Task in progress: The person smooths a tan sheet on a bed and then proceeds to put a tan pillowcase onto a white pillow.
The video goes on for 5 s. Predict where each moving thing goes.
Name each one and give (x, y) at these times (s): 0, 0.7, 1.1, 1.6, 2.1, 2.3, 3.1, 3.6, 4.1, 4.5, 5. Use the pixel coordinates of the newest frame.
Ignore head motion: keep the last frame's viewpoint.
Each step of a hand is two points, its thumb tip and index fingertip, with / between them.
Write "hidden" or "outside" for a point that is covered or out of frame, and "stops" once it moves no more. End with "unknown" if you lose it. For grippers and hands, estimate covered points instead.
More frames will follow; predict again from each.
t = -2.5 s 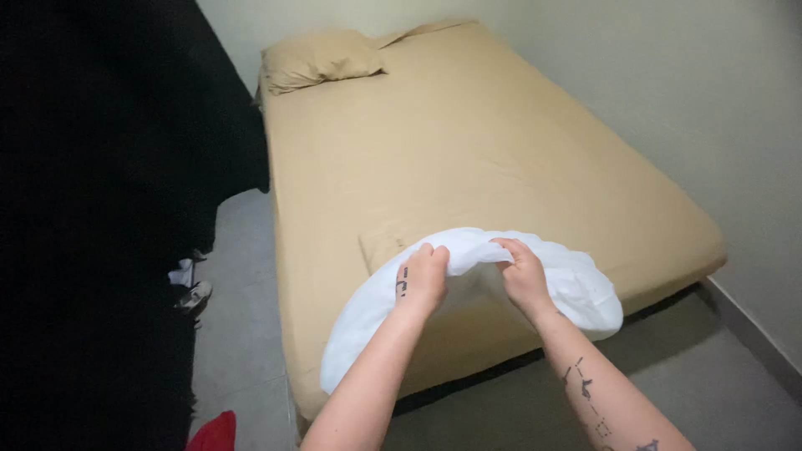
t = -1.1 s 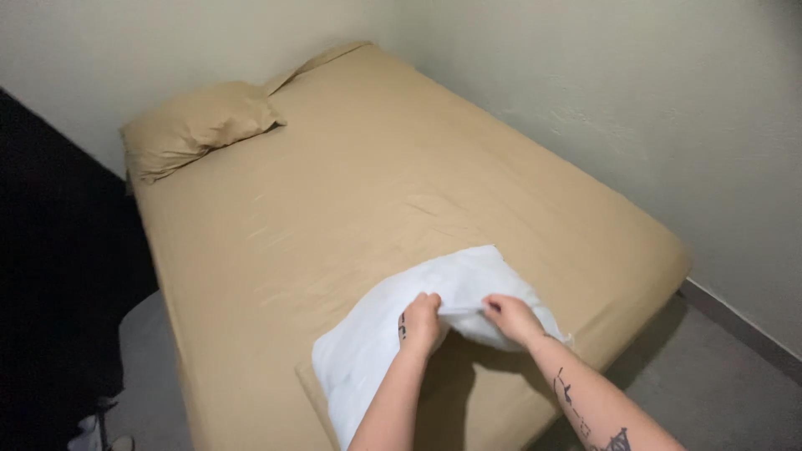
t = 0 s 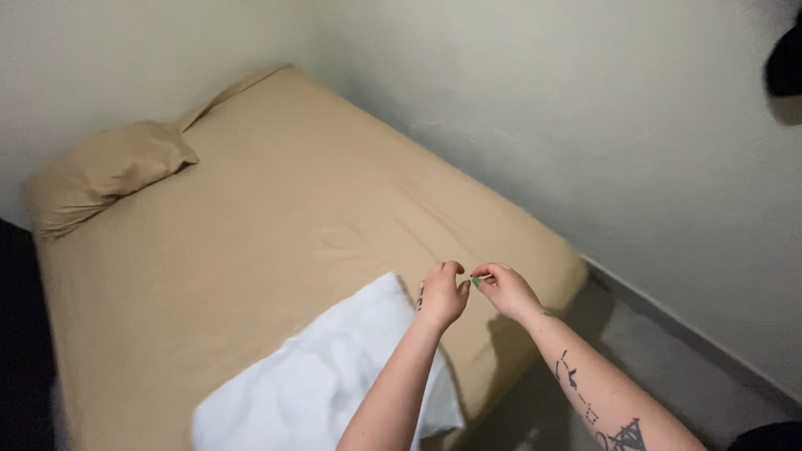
left hand: (467, 285)/(459, 271) (543, 234)/(537, 222) (529, 205)/(524, 196) (523, 178)/(516, 168) (534, 171)/(525, 164) (535, 178)/(522, 172) (487, 167)/(473, 158) (442, 169)/(428, 166) (404, 165)/(390, 164) (392, 155)/(378, 154) (394, 145)/(379, 143)
right hand: (477, 281)/(475, 276) (571, 238)/(566, 233) (557, 209)/(552, 203) (549, 171)/(546, 169) (555, 154)/(549, 155) (553, 159)/(546, 159) (504, 154)/(497, 154) (458, 157)/(452, 158) (408, 153)/(401, 156) (390, 139)/(384, 143) (394, 136)/(388, 138)

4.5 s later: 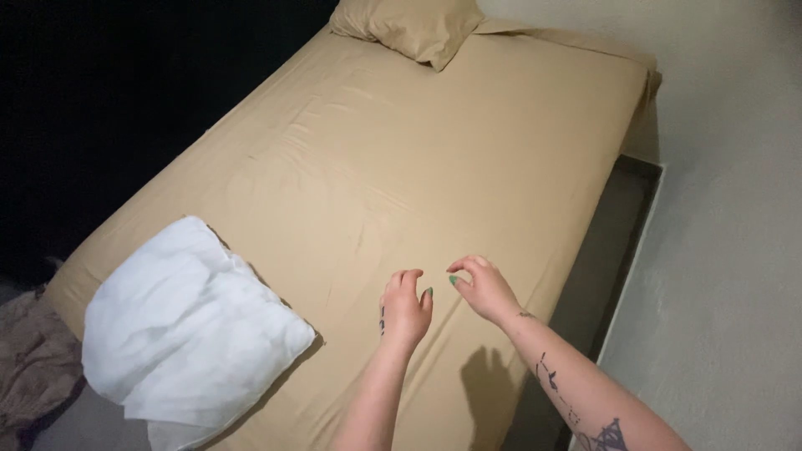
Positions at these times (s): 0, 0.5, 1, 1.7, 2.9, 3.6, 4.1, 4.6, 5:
left hand: (427, 293)/(419, 273) (432, 291)/(424, 270) (424, 302)/(415, 280) (494, 207)/(484, 191) (537, 154)/(531, 140) (567, 114)/(561, 102) (575, 115)/(569, 104) (583, 106)/(574, 100) (590, 104)/(579, 101)
right hand: (452, 280)/(451, 272) (463, 283)/(461, 275) (460, 296)/(460, 287) (534, 188)/(532, 182) (584, 147)/(584, 144) (614, 109)/(610, 108) (622, 117)/(619, 116) (618, 108)/(616, 104) (619, 108)/(621, 104)

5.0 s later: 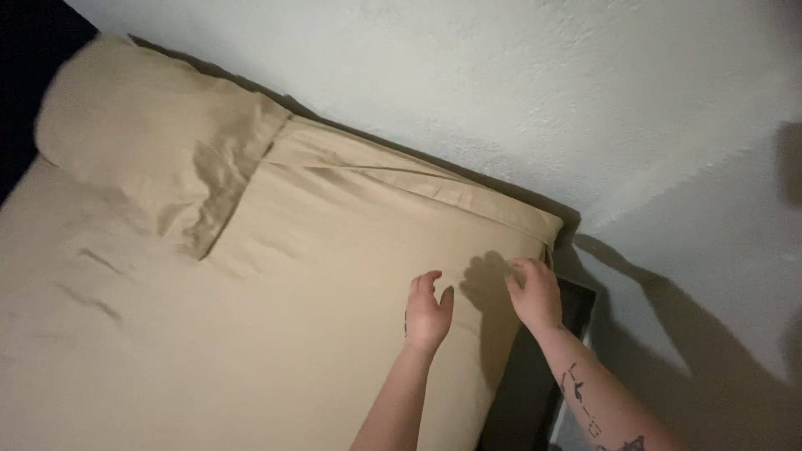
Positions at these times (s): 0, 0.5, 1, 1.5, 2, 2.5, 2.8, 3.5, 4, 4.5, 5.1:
tan bed sheet: (226, 370) (226, 370) (307, 314) (307, 316) (312, 310) (330, 304) (323, 301) (343, 294) (346, 290) (298, 315) (233, 335)
left hand: (449, 291)/(436, 273) (463, 273)/(450, 246) (483, 261)/(460, 232) (446, 242)/(446, 242) (484, 285)/(491, 242) (510, 284)/(516, 253) (515, 297)/(519, 262) (516, 254)/(506, 233) (526, 271)/(512, 238) (443, 258)/(428, 231) (454, 288)/(442, 256)
right hand: (509, 277)/(515, 263) (498, 242)/(513, 217) (508, 238)/(515, 232) (519, 272)/(516, 261) (533, 292)/(538, 270) (563, 317)/(569, 318) (542, 336)/(546, 340) (553, 250)/(553, 248) (559, 253)/(559, 256) (477, 249)/(482, 229) (463, 258)/(482, 234)

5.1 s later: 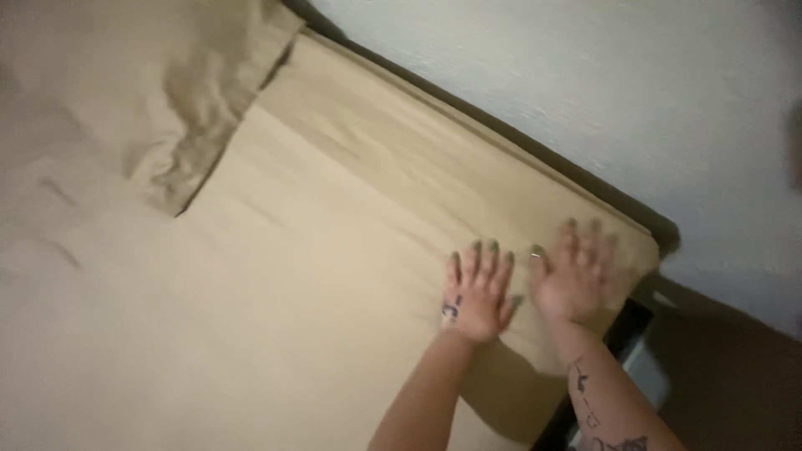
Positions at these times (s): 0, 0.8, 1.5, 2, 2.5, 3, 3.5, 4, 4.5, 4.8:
tan bed sheet: (213, 326) (3, 436) stops
left hand: (521, 292)/(510, 244) (361, 387)/(334, 340) outside outside outside outside outside outside outside outside
right hand: (539, 252)/(573, 222) (383, 380)/(386, 339) outside outside outside outside outside outside outside outside

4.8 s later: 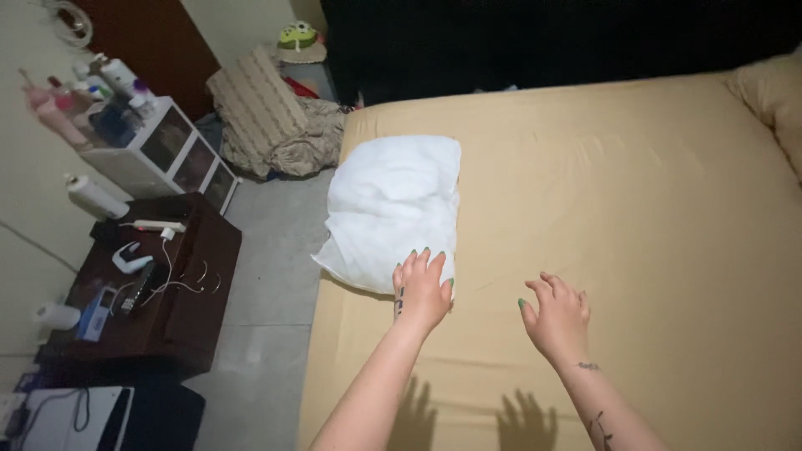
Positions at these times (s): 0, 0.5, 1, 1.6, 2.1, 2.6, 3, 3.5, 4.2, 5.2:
left hand: (446, 285)/(440, 255) (442, 293)/(436, 261) (451, 285)/(444, 255) (408, 288)/(407, 261) (340, 291)/(342, 266) (343, 299)/(341, 273) (347, 283)/(349, 258) (323, 256)/(332, 233) (338, 230)/(347, 210) (384, 191)/(391, 171)
right hand: (526, 304)/(530, 283) (515, 316)/(522, 295) (525, 315)/(531, 293) (476, 331)/(485, 313) (387, 327)/(399, 308) (400, 333)/(411, 314) (404, 322)/(417, 304) (361, 291)/(376, 278) (374, 254)/(389, 243) (397, 221)/(412, 213)

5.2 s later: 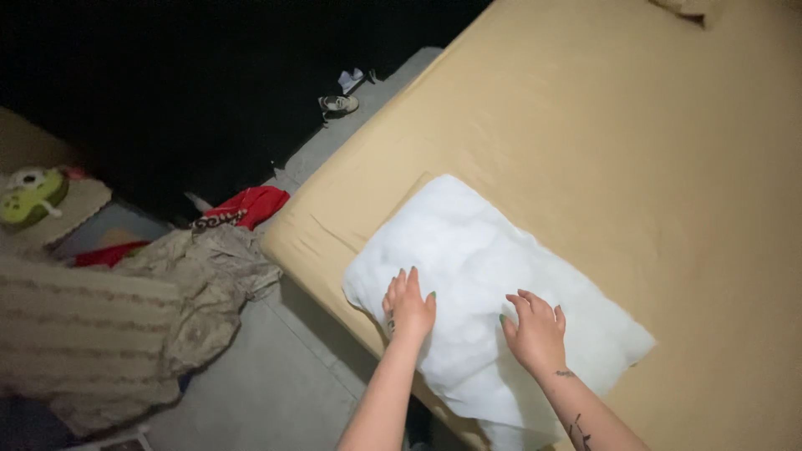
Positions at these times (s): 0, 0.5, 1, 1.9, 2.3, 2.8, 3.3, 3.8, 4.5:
white pillow: (489, 307) (489, 307) (489, 307) (495, 306) (490, 287) (478, 296) stops
tan pillowcase: (411, 194) (411, 194) (411, 194) (420, 205) (457, 152) (489, 171) (504, 215) (493, 232) (506, 247)
left hand: (432, 297)/(412, 269) (423, 276)/(408, 247) (422, 248)/(409, 220) (411, 225)/(408, 227) (436, 177)/(437, 168) (464, 163)/(469, 164) (511, 208)/(510, 197) (475, 186)/(487, 194) (490, 196)/(499, 203)
right hand: (507, 321)/(511, 298) (475, 308)/(480, 287) (457, 265)/(462, 244) (436, 244)/(440, 239) (483, 234)/(485, 233) (519, 220)/(531, 214) (517, 220)/(520, 216) (535, 235)/(555, 226) (526, 227)/(521, 222)

